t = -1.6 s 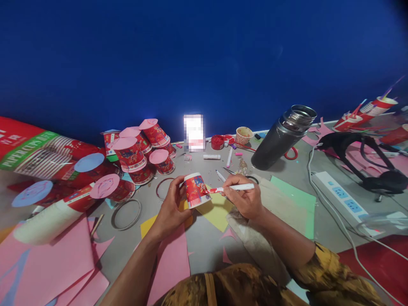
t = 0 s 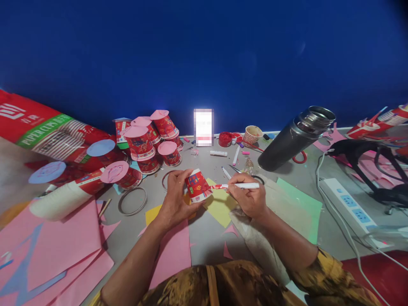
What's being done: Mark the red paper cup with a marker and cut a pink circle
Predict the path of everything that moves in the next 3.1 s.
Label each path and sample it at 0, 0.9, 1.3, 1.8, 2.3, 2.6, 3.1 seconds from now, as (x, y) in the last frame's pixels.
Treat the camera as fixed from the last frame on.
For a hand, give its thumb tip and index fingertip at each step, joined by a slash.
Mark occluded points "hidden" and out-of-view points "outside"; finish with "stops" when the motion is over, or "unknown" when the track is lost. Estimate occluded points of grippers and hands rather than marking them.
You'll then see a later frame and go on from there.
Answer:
red patterned paper cup: (198, 186) (197, 179) (204, 180) (203, 183) (194, 180) (195, 180) (197, 181)
white marker with red tip: (235, 186) (238, 170) (230, 180) (225, 187) (235, 174) (237, 169) (234, 172)
left hand: (205, 198)/(194, 170) (198, 193)/(186, 169) (208, 197)/(194, 172) (203, 199)/(192, 170) (196, 191)/(185, 169) (197, 191)/(185, 168) (200, 192)/(188, 169)
right hand: (228, 185)/(227, 190) (238, 165)/(231, 168) (219, 188)/(221, 185) (219, 189)/(216, 191) (232, 173)/(226, 171) (234, 167)/(234, 167) (233, 167)/(232, 172)

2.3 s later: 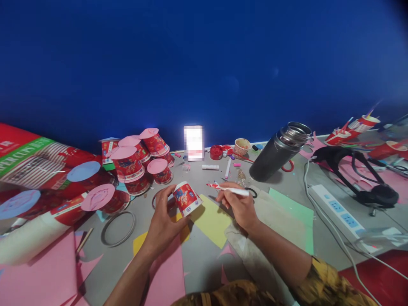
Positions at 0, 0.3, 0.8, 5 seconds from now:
white marker with red tip: (228, 190) (229, 185) (227, 188) (228, 139)
right hand: (224, 190)/(218, 187) (226, 183)/(226, 182) (225, 183)/(225, 187) (224, 135)/(225, 140)

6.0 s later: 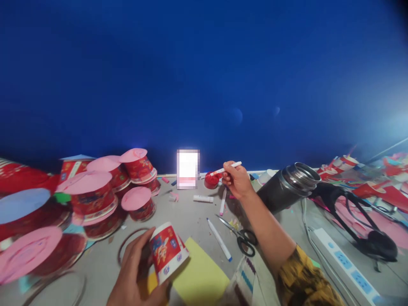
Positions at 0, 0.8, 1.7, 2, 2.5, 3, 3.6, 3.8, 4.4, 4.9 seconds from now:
red patterned paper cup: (168, 252) (167, 279) (175, 289) (175, 291) (175, 291) (175, 290) (175, 292) stops
white marker with red tip: (226, 168) outside outside outside outside outside outside stops
left hand: (165, 262)/(153, 229) outside/(165, 249) outside/(180, 256) outside/(180, 256) outside/(181, 256) outside/(181, 256) outside/(182, 257) outside/(182, 256) outside/(183, 258) outside/(183, 260)
right hand: (221, 162)/(227, 167) outside outside outside outside outside outside outside outside outside

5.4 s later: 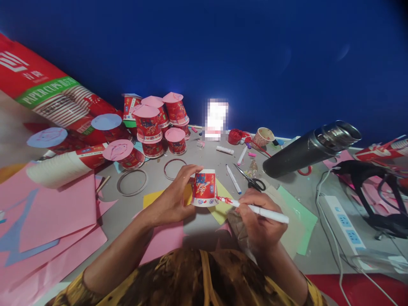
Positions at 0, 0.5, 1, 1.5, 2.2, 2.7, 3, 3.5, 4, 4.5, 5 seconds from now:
right hand: (239, 203)/(239, 209) (239, 207)/(239, 215) stops

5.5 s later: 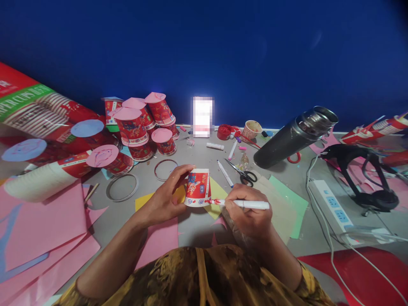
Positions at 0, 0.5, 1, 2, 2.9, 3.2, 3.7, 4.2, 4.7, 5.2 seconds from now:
white marker with red tip: (237, 203) (235, 204) (249, 192) (216, 204) (222, 213) (222, 211) stops
left hand: (190, 202)/(196, 169) (189, 202)/(196, 169) (192, 202)/(191, 167) (197, 209)/(195, 168) (191, 198)/(193, 167) stops
right hand: (227, 199)/(225, 209) (226, 199)/(226, 209) (238, 190)/(232, 188) (209, 201)/(204, 202) (209, 208)/(207, 211) (211, 207)/(207, 210) (211, 206)/(209, 211) stops

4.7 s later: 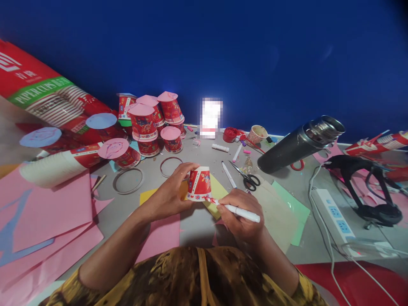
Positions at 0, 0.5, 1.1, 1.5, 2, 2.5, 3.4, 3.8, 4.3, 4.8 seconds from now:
white marker with red tip: (232, 208) (230, 208) (236, 206) stops
right hand: (220, 202)/(217, 208) (219, 203)/(216, 210) (224, 199)/(220, 207) (229, 200)/(225, 207) stops

